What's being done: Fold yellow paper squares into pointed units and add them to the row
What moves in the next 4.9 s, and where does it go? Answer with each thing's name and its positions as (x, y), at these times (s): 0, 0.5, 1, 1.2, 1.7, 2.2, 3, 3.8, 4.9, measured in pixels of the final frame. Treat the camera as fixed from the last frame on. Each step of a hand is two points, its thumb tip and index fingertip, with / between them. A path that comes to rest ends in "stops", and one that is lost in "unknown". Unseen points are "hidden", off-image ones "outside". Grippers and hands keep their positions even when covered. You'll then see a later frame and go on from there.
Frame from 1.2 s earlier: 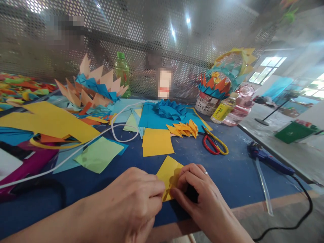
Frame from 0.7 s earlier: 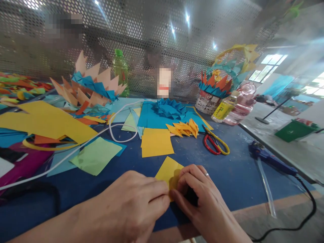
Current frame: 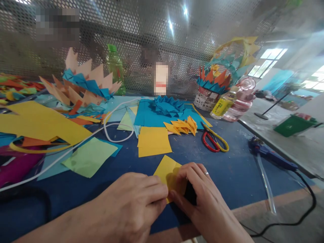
yellow paper square: (168, 175) (168, 180) (168, 184) (168, 184) (169, 184) (170, 184) (170, 183) (168, 185) (164, 186)
left hand: (170, 217)/(177, 217) (153, 194)/(186, 192) (170, 187)/(171, 202) (174, 188)/(176, 197) (171, 185)/(171, 195) (171, 184)/(173, 196) (167, 185)/(171, 195) (165, 183)/(163, 187) (166, 170)/(162, 178)
right hand: (187, 189)/(190, 187) (196, 188)/(182, 188) (200, 193)/(181, 206) (199, 197)/(182, 210) (200, 196)/(183, 211) (199, 197)/(182, 211) (184, 212)/(168, 210) (180, 220)/(176, 221) (201, 162)/(192, 149)

